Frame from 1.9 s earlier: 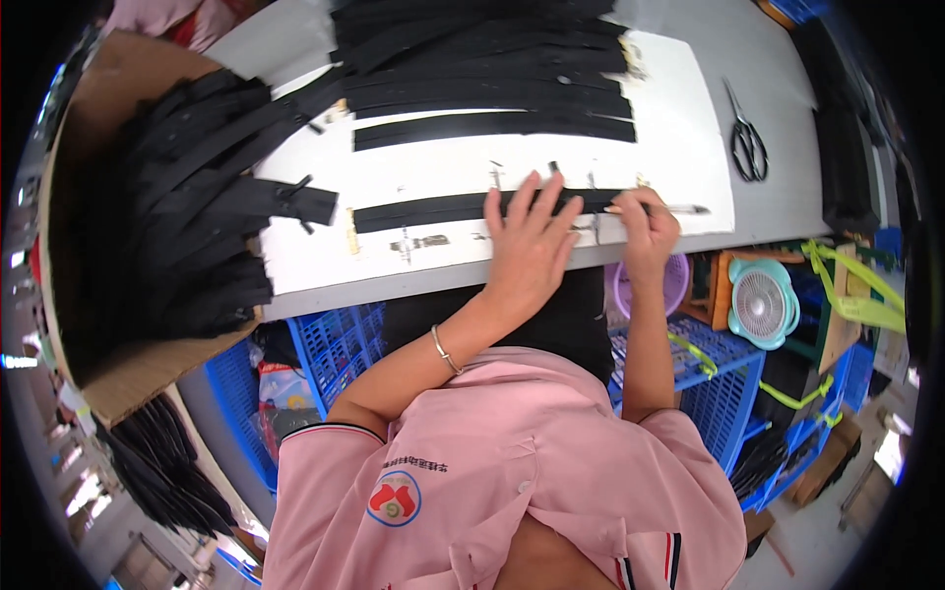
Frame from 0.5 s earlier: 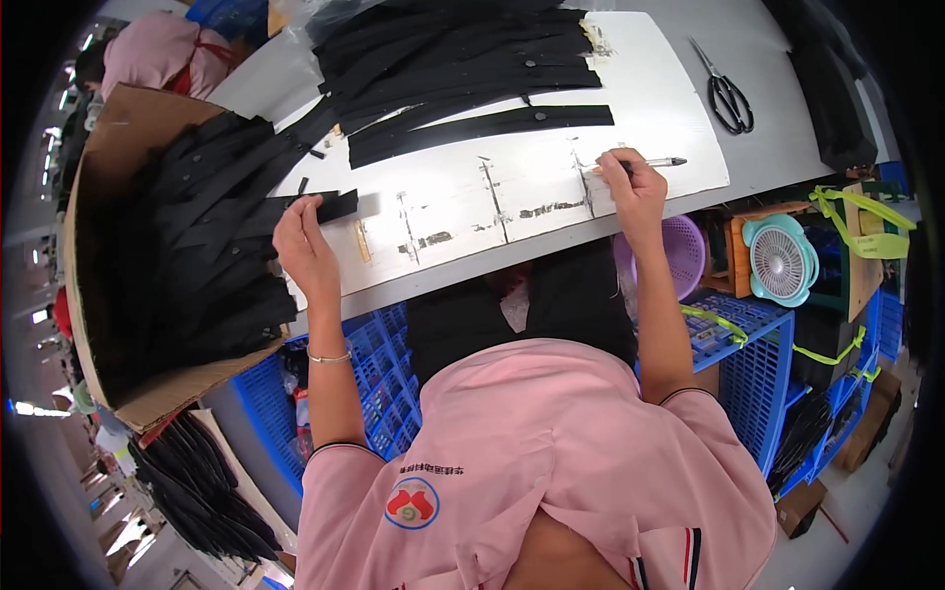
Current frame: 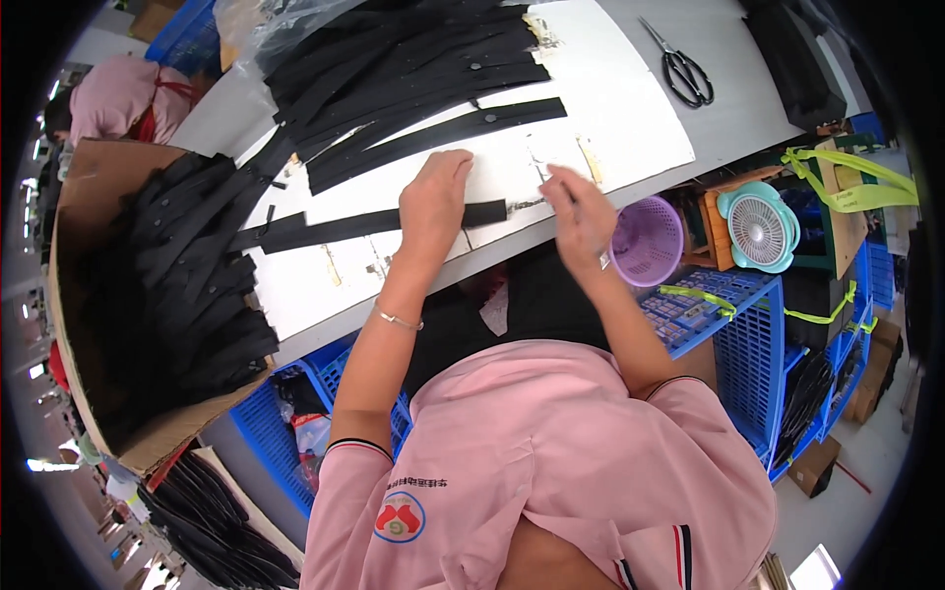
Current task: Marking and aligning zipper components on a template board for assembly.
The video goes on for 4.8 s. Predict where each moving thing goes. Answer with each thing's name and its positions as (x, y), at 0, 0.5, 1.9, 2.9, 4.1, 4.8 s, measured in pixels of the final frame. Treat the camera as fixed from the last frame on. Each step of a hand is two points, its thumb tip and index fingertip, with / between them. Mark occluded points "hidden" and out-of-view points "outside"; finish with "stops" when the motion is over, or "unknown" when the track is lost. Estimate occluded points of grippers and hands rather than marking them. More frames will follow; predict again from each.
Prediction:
ballpoint pen: (579, 221) (553, 243) (605, 215) (412, 206) (498, 165) (492, 172)
black zipper: (376, 223) (414, 210) (452, 211) hidden (452, 210) (453, 209)
left hand: (466, 166)/(465, 159) (483, 183)/(465, 154) (415, 278)/(371, 248) unknown
right hand: (547, 188)/(547, 171) (536, 220)/(538, 194) (594, 184)/(590, 164) (382, 223)/(390, 220) (459, 177)/(459, 184) (458, 178)/(463, 180)

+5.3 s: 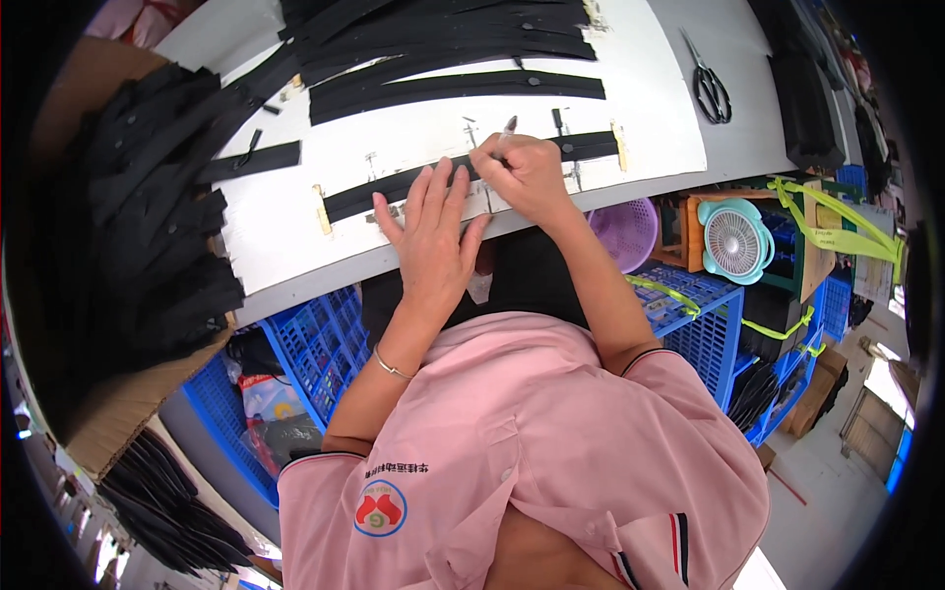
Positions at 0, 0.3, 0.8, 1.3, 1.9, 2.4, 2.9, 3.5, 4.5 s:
ballpoint pen: (499, 143) (619, 124) (611, 129) (608, 132) (584, 137) (587, 144) (614, 151) (642, 143) (624, 119)
black zipper: (470, 167) (470, 166) (487, 162) (470, 171) (466, 174) (466, 176) (459, 178) (464, 80) (464, 80)
black zipper: (198, 125) (198, 125) (198, 125) (198, 125) (198, 125) (198, 125) (198, 125) (198, 125) (227, 102)
left hand: (483, 220)/(463, 175) (476, 220)/(454, 176) (503, 202)/(493, 162) (553, 171)/(552, 149) (549, 166)/(549, 155) (553, 168)/(551, 156) (544, 185)/(552, 154) (448, 78)/(449, 67) (242, 119)/(229, 119)
right hand: (476, 154)/(477, 157) (571, 124)/(558, 130) (576, 123)/(569, 129) (576, 126)/(570, 135) (562, 132)/(562, 143) (565, 147)/(565, 153) (580, 148)/(578, 157) (605, 129)/(597, 131) (591, 110)/(581, 114)

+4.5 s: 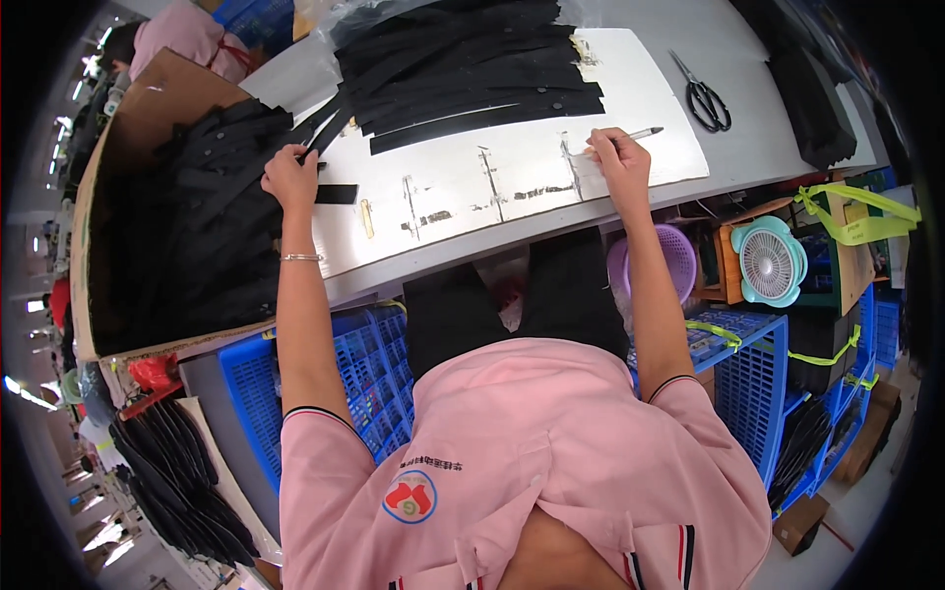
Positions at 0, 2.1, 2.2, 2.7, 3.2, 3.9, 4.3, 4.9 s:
ballpoint pen: (625, 139) (527, 184) (471, 175) (451, 182) (450, 193) (534, 157) (526, 161) (526, 168)
black zipper: (300, 139) (477, 192) (487, 189) stops
left hand: (312, 150)/(302, 149) (451, 249)/(421, 212) (454, 247)/(420, 210) (456, 246)/(409, 209) (455, 244)/(412, 209) (451, 248)/(405, 212) (471, 232)/(445, 201) (489, 198)/(486, 192)
right hand: (594, 134)/(588, 140) (490, 179)/(481, 169) (432, 186)/(431, 184) (419, 192)/(424, 189) (424, 203)/(427, 205) (501, 161)/(504, 169) (497, 166)/(502, 170) (499, 178)/(504, 184)

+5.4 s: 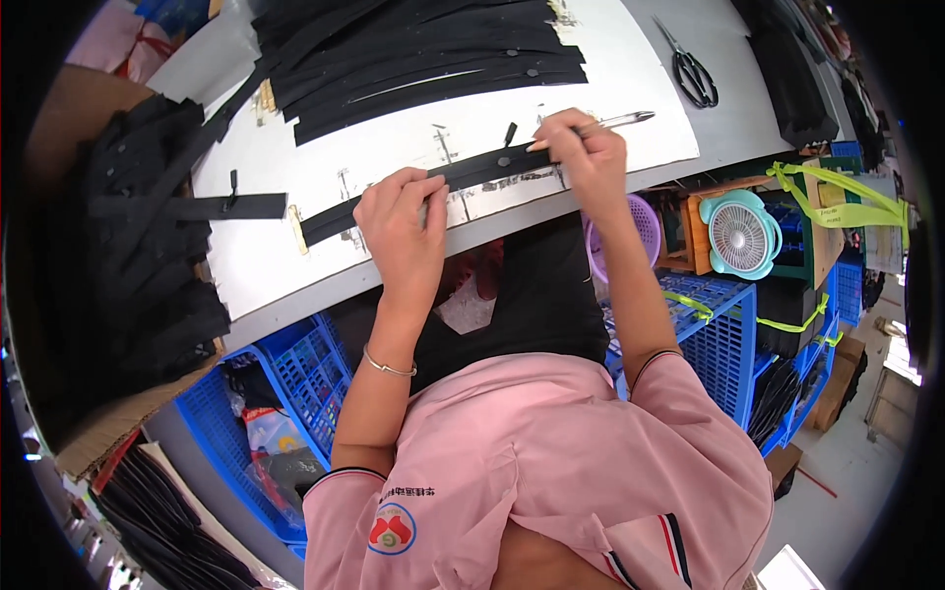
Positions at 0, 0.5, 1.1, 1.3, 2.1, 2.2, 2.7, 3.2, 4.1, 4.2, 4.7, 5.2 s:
ballpoint pen: (594, 128) (581, 124) (579, 129) (571, 129) (629, 126) (631, 125) (623, 125) (626, 130) (593, 217) (592, 216) (580, 176) (404, 168)
black zipper: (450, 176) (440, 181) (439, 183) (436, 181) (437, 112) stops
black zipper: (195, 208) (195, 208) (195, 208) (195, 208) (195, 208) (184, 205) (184, 206) (292, 202) (444, 172) (436, 175) (409, 187) (406, 192)
left hand: (444, 192)/(440, 185) (532, 162)/(532, 152) (534, 162)/(531, 153) (528, 165)/(526, 150) (304, 205)/(312, 155) (266, 223)/(261, 186) (244, 218)/(240, 192) (336, 169)/(333, 162) (402, 230)/(380, 192) (383, 238)/(357, 201) (381, 244)/(348, 204) (390, 241)/(345, 205)
right hand: (544, 128)/(533, 137) (550, 122)/(547, 132) (548, 136)/(550, 147) (544, 138)/(546, 144) (591, 115)/(579, 121) (591, 114)/(580, 122) (581, 113)/(569, 119) (588, 108)/(577, 98) (585, 171)/(591, 145) (587, 169)/(590, 145) (510, 146)/(502, 132) (360, 185)/(367, 183)

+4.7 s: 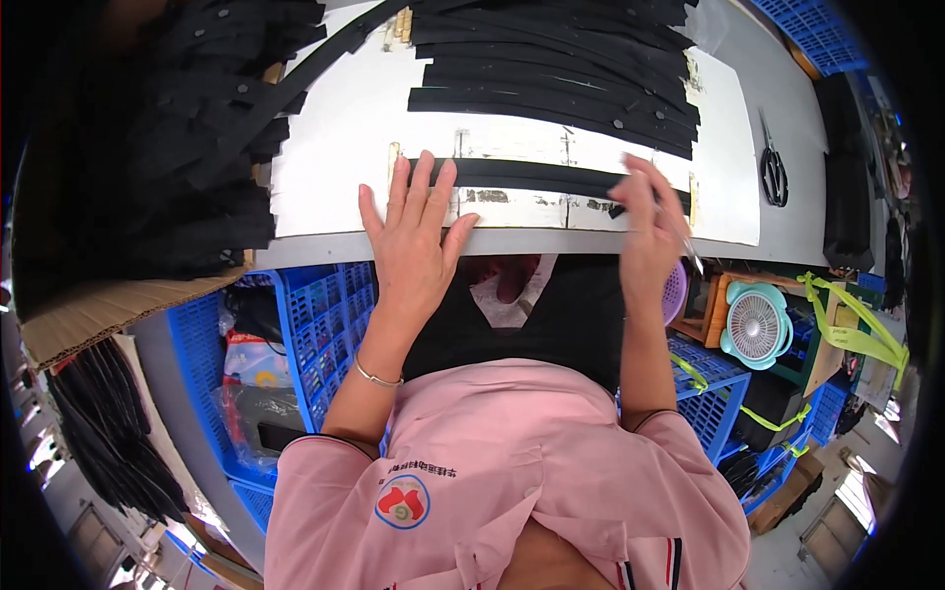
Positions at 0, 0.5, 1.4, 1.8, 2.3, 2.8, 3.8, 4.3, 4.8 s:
ballpoint pen: (676, 229) (523, 154) (506, 166) (626, 165) (614, 164) (602, 173) (686, 190) (684, 194) (696, 206)
black zipper: (546, 177) (572, 180) (572, 179) (552, 178) (554, 178) (553, 179) (548, 180) stops
left hand: (465, 217)/(450, 165) (477, 217)/(448, 165) (475, 217)/(447, 166) (469, 219)/(443, 163) (553, 210)/(551, 180) (545, 197)/(549, 180) (634, 197)/(634, 184) (633, 199)/(634, 187) (618, 177)/(618, 162)
right hand: (627, 178)/(622, 161) (474, 153)/(478, 154) (472, 172)/(474, 176) (588, 149)/(581, 158) (578, 152)/(576, 163) (572, 170)/(570, 180) (657, 173)/(650, 177) (657, 178)/(651, 181) (664, 185)/(654, 190)

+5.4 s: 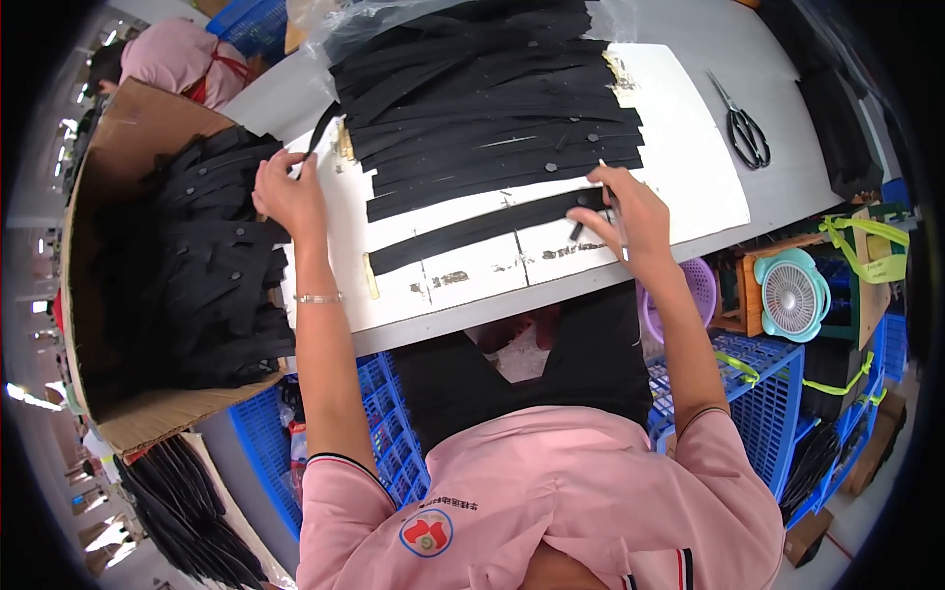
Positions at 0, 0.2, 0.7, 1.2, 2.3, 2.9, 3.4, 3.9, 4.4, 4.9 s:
ballpoint pen: (614, 212) (604, 189) (606, 276) (656, 270) (470, 222) (464, 235) (572, 200) (559, 206) (556, 208) (664, 191)
black zipper: (495, 224) (494, 174) (502, 182) stops
black zipper: (295, 170) (336, 228) (479, 249) (511, 238) (515, 241) (515, 239) (505, 241) (509, 240) (514, 238) (518, 235)
left hand: (315, 157)/(303, 158) (395, 185)/(389, 175) (536, 262)/(540, 232) (461, 295)/(435, 257) (461, 296)/(423, 265) (461, 295)/(426, 265) (457, 297)/(423, 268) (528, 285)/(507, 244) unknown
right hand: (572, 214)/(596, 182) (569, 175)/(593, 148) (593, 250)/(602, 229) (644, 237)/(651, 219) (435, 239)/(440, 236) (433, 253)/(441, 253) (528, 207)/(526, 212) (525, 208)/(529, 214) (525, 225)/(525, 229) (617, 192)/(610, 200)

